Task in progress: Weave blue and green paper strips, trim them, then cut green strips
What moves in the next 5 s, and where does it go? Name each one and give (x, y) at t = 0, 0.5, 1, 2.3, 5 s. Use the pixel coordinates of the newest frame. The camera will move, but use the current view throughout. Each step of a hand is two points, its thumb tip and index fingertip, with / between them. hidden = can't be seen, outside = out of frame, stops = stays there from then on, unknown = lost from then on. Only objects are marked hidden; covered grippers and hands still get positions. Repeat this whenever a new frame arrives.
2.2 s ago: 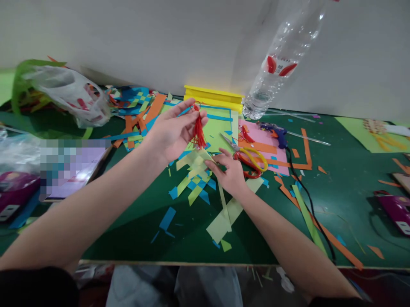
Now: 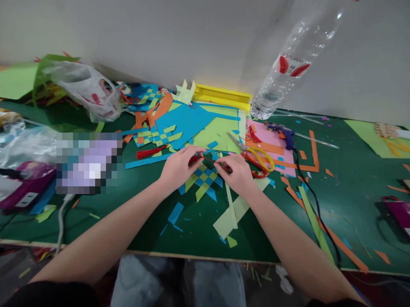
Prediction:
red tassel: (194, 159) (176, 151) (172, 131) (202, 124) (202, 124)
red tassel: (148, 153) (148, 153) (148, 153) (135, 142) (129, 162)
left hand: (201, 159)/(205, 154) (185, 138)/(189, 130) (181, 119)/(176, 110) (139, 141)/(135, 134) (146, 120)/(148, 115)
right hand: (216, 164)/(215, 165) (224, 158)/(220, 158) (223, 159)/(219, 161) stops

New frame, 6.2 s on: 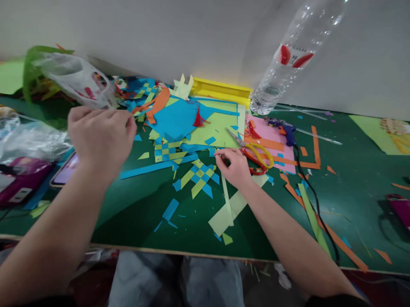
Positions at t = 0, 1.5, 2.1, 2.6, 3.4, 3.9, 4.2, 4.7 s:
larger blue and green woven paper piece: (168, 150) (170, 141) (181, 151) (176, 142) (184, 148) (184, 140) (197, 165) (195, 172)
long blue paper strip: (150, 169) hidden (171, 182) (184, 167) (205, 143) (209, 145) (215, 143) (215, 143)
left hand: (133, 121)/(133, 127) (158, 148)/(161, 146) (172, 159)/(178, 158) (162, 150)/(166, 145) (176, 161)/(181, 156) (171, 160)/(180, 150) (191, 180)/(195, 172) (184, 166)/(184, 165)
right hand: (217, 156)/(214, 158) (218, 156)/(214, 156) (203, 170)/(197, 167) (226, 151)/(231, 134) (211, 166)/(201, 153) (226, 153)/(226, 141) (228, 153)/(226, 140) (207, 174)/(204, 172)

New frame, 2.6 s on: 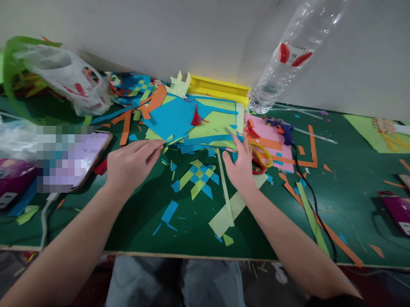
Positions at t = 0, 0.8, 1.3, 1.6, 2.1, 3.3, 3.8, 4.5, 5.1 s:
larger blue and green woven paper piece: (174, 142) (183, 148) (184, 140) (197, 166) (194, 173) (198, 176) (198, 176) (191, 174) (173, 143)
small blue and green woven paper piece: (199, 177) (199, 177) (199, 177) (199, 177) (199, 177) (199, 182) (199, 181) (192, 179) (175, 149)
long blue paper strip: (183, 167) (204, 143) (209, 145) (214, 143) stops
left hand: (159, 150)/(163, 145) (175, 161)/(179, 156) (170, 161)/(179, 151) (191, 181)/(194, 173) (182, 166)/(183, 165) (188, 168)/(193, 170) (185, 159)/(191, 169) (191, 177)/(193, 156) (170, 153)/(159, 129)
right hand: (226, 151)/(231, 134) (211, 166)/(201, 153) (225, 153)/(225, 141) (227, 153)/(226, 140) (207, 174)/(204, 173) (208, 179)/(212, 185) (208, 180)/(211, 186) (201, 189)/(195, 186) (210, 168)/(201, 166)

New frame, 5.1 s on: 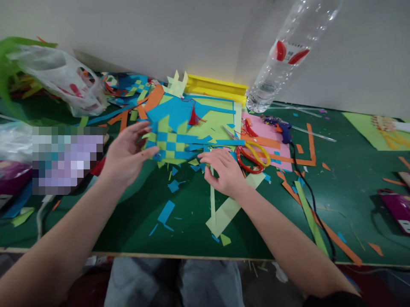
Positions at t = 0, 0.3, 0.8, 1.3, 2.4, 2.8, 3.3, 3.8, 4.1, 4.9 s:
larger blue and green woven paper piece: (170, 142) (131, 126) (128, 129) stops
wide pale green paper strip: (226, 213) (226, 213) (226, 213) (226, 213) (242, 221) (242, 211) (246, 208) (259, 215) (268, 220) (268, 236)
left hand: (166, 153)/(155, 129) (111, 128)/(102, 123) (164, 148)/(166, 139) (193, 177)/(194, 152) (254, 193)/(253, 169) (165, 167)/(153, 141) (246, 216)/(229, 181) (285, 215)/(285, 183) (254, 189)/(262, 167) (267, 224)/(260, 195)
right hand: (207, 168)/(198, 166) (209, 166)/(201, 162) (213, 160)/(213, 165) (213, 160)/(211, 162) (249, 138)/(243, 137) (244, 141)/(239, 140) (246, 141)/(240, 139) (245, 126)/(239, 125) (245, 124)/(240, 122) (211, 121)/(205, 120)

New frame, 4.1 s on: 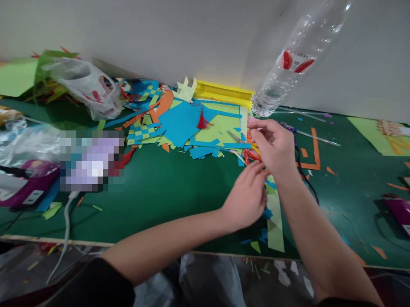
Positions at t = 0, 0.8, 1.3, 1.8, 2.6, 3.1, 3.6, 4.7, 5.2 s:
light green paper sheet: (220, 130) (220, 130) (220, 130) (220, 130) (220, 130) (220, 130) (218, 126) (194, 119) (206, 117)
wide pale green paper strip: (275, 220) (275, 234) (278, 229) stops
left hand: (261, 190)/(269, 170) (273, 224)/(266, 196) (223, 173)/(222, 151) (225, 187)/(218, 166) (211, 158)/(210, 143) (211, 163)/(212, 160) (211, 164)/(212, 157) (205, 157)/(204, 147) (201, 148)/(201, 142)
right hand: (253, 130)/(249, 128) (223, 127)/(217, 126) (227, 125)/(221, 124) (216, 132)/(211, 131) (224, 144)/(218, 141) (221, 146)/(218, 140) (226, 141)/(220, 145) (229, 126)/(226, 128) (241, 114)/(237, 115)

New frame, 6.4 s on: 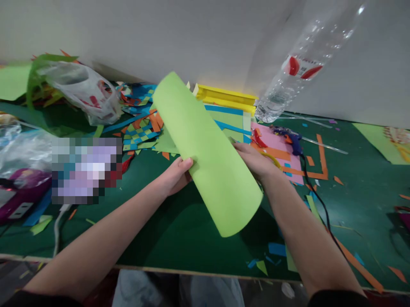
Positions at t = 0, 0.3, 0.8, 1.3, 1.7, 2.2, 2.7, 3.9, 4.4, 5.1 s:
light green paper sheet: (206, 155) (204, 162) (207, 147) (200, 142) (207, 145) (205, 147) (203, 160) (205, 174) (206, 208) (211, 202)
left hand: (194, 155)/(210, 152) (177, 136)/(208, 148) (177, 137)/(186, 141) (176, 142)/(181, 139) (177, 140)/(178, 143) (177, 140)/(178, 138) (170, 133)/(175, 140) (182, 152)/(180, 140) (195, 161)/(197, 157) (192, 161)/(193, 163)
right hand: (222, 148)/(216, 152) (221, 150)/(221, 153) (237, 139)/(236, 140) (240, 135)/(244, 127) (234, 141)/(234, 143) (240, 147)/(238, 144) (232, 150)/(235, 139) (241, 159)/(227, 153) (202, 177)/(202, 170) (209, 172)/(209, 164)

